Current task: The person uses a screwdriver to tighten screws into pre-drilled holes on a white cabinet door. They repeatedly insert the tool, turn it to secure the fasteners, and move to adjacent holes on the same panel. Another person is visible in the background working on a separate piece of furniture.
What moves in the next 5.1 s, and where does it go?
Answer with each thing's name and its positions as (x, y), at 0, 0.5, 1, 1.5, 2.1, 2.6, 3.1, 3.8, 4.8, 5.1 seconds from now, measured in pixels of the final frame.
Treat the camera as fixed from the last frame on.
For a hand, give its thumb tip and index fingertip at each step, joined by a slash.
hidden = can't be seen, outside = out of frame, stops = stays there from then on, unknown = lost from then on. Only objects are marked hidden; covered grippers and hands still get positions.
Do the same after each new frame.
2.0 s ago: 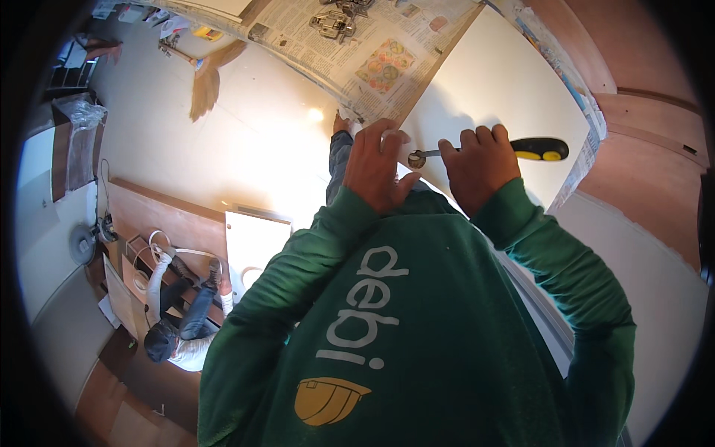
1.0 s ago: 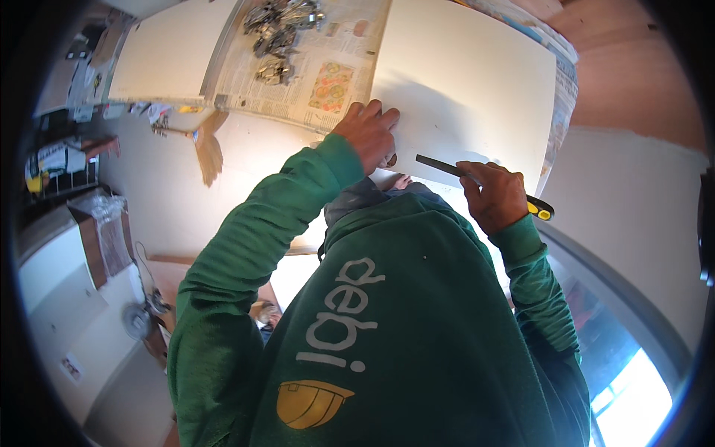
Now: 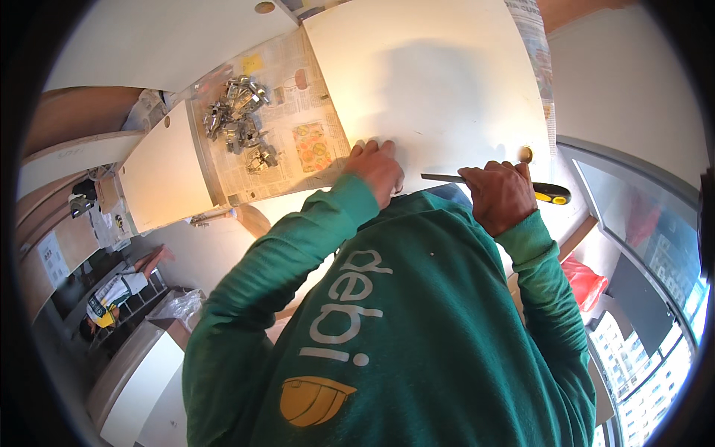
flat metal hand tool with black and yellow handle: (498, 186) (463, 160) (454, 147) (453, 147) (460, 162) (467, 198) (494, 207) (539, 215) (463, 236) (419, 244)
left hand: (385, 182)/(391, 181) (388, 205)/(358, 189) (402, 196)/(361, 184) (399, 197)/(371, 175) (399, 198)/(371, 176) (399, 199)/(375, 176) (392, 188)/(395, 184) (382, 180)/(383, 175) (369, 199)/(360, 204) (385, 198)/(379, 205)
right hand: (474, 186)/(468, 177) (432, 180)/(434, 181) (430, 180)/(431, 169) (435, 174)/(433, 168) (431, 178)/(436, 183) (432, 201)/(437, 201) (472, 205)/(469, 200) (525, 209)/(524, 199) (453, 232)/(450, 196) (410, 235)/(414, 204)

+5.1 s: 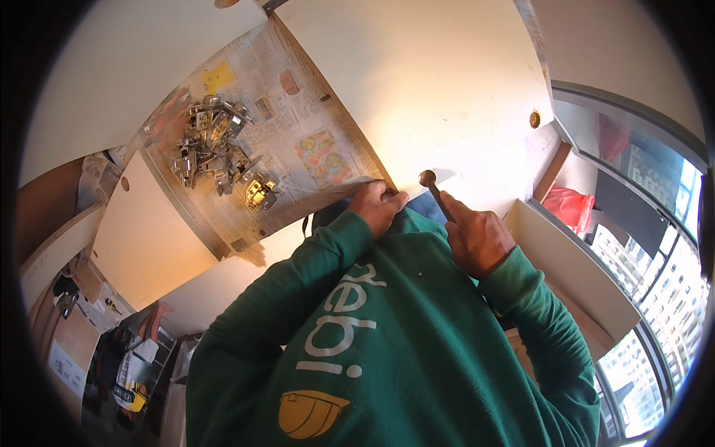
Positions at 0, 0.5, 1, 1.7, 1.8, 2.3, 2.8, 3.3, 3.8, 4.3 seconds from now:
flat metal hand tool with black and yellow handle: (466, 232) (462, 235) (464, 234) (472, 238) (469, 240) (471, 241) (476, 236) (511, 237) (525, 228) (529, 227)
white cabinet door with two round hinge holes: (425, 73) (428, 77) (429, 79) (431, 82) (430, 81) (427, 85) (427, 84) (434, 81) stops
left hand: (408, 192)/(398, 199) (408, 197)/(399, 199) (408, 195)/(404, 194) (409, 196)/(402, 196) (408, 196)/(401, 196) (408, 194)/(403, 196) (407, 194)/(402, 191) (426, 190)/(417, 187) (426, 177)/(420, 178) (461, 154)/(447, 153)
right hand: (456, 226)/(448, 194) (454, 219)/(446, 190) (456, 217)/(448, 188) (458, 221)/(450, 189) (456, 224)/(449, 192) (461, 224)/(449, 188) (464, 221)/(452, 188) (495, 217)/(483, 185) (511, 209)/(506, 179) (519, 209)/(518, 180)

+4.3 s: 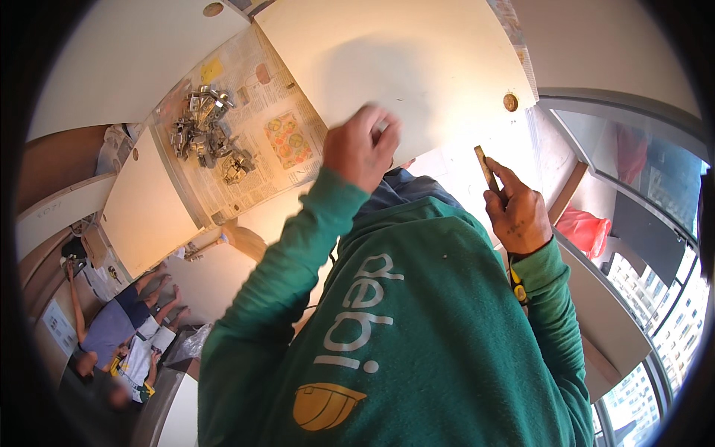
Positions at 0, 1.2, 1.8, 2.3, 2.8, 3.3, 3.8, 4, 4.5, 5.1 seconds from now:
flat metal hand tool with black and yellow handle: (507, 219) (413, 228) (405, 233) (382, 237) (407, 236) (390, 241) (401, 245) (391, 241) (381, 245) (394, 248)
white cabinet door with two round hinge holes: (393, 67) (393, 72) (394, 78) (391, 83) stops
left hand: (410, 128)/(399, 129) (373, 181)/(371, 191) (373, 182)/(371, 194) (370, 184)/(366, 197) stops
right hand: (494, 197)/(492, 165) (395, 190)/(395, 177) (390, 186)/(389, 181) (377, 186)/(377, 184) (394, 191)/(386, 191) (382, 194)/(381, 186) (388, 199)/(388, 191) (385, 195)/(387, 189) (373, 194)/(377, 183) (380, 204)/(381, 204)

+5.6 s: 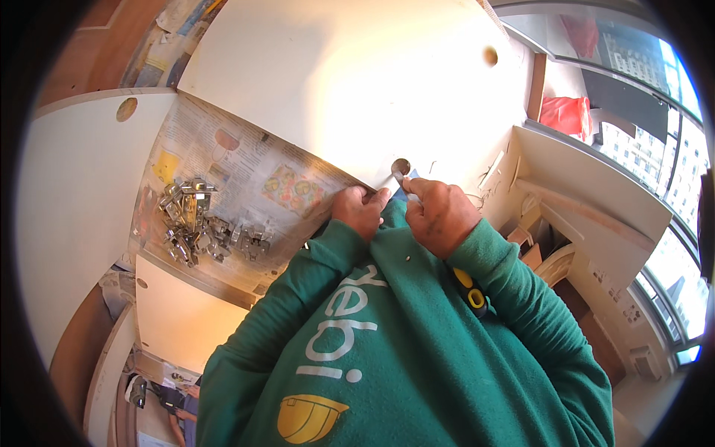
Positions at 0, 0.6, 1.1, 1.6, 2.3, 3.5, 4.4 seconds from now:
flat metal hand tool with black and yellow handle: (441, 240) (443, 239) (449, 235) (454, 231) (447, 237) stops
right hand: (416, 206)/(412, 202) (419, 207)/(416, 199) (426, 207)/(423, 195) (428, 202)/(426, 193) (427, 210)/(418, 190) stops

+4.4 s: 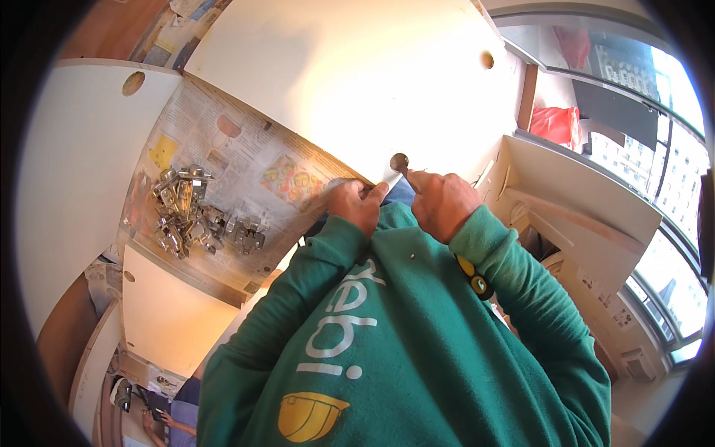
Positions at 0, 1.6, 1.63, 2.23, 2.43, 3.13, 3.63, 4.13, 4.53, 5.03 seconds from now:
flat metal hand tool with black and yellow handle: (445, 230) (494, 119) (490, 114) (398, 82) (366, 101) (333, 137) (341, 93) (332, 130) (334, 109) (353, 106)
white cabinet door with two round hinge holes: (362, 69) (362, 48) (359, 46) (364, 68) (381, 65) (382, 57) (383, 57) (387, 62) (386, 60) (378, 65)
left hand: (385, 186)/(375, 197) (358, 175)/(364, 171) (356, 175)/(363, 168) (361, 168)/(364, 152) (364, 173)/(363, 153) (373, 148)/(359, 143) (372, 148)/(360, 144) (373, 150)/(361, 146) (378, 147)/(364, 145) (373, 142)/(357, 144)
right hand: (424, 199)/(420, 185) (472, 136)/(454, 129) (467, 133)/(454, 126) (393, 122)/(380, 125) (382, 136)/(372, 137) (361, 145)/(359, 154) (364, 128)/(356, 127) (361, 149)/(354, 149) (364, 135)/(357, 136) (375, 126)/(365, 131)

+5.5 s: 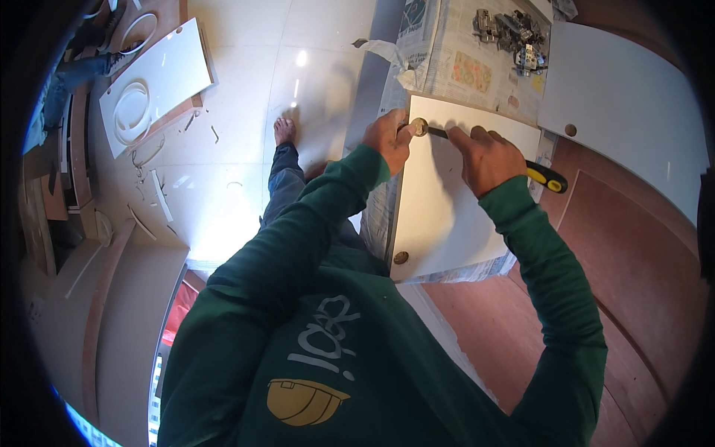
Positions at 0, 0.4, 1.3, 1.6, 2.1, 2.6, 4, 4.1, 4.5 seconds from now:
flat metal hand tool with black and yellow handle: (498, 154) (497, 160) (486, 165) (484, 177) (480, 185) (456, 211) (439, 235) (437, 236) (449, 238)
white cabinet door with two round hinge holes: (461, 187) (462, 188) (462, 189) (463, 193) (463, 193) (467, 189) (483, 171) (482, 174) (484, 180)
left hand: (411, 127)/(408, 123) (410, 127)/(410, 123) (409, 124)/(406, 116) (410, 125)/(406, 119) (409, 126)/(402, 118) (417, 138)/(409, 142) (407, 147)/(411, 140) (404, 149)/(407, 140) (406, 143)/(397, 139)
right hand: (468, 149)/(455, 137) (464, 152)/(455, 136) (456, 151)/(446, 135) (451, 154)/(446, 146) (449, 155)/(446, 147) (434, 174)/(435, 170) (427, 208)/(435, 201) (428, 207)/(436, 201) (447, 213)/(455, 208)

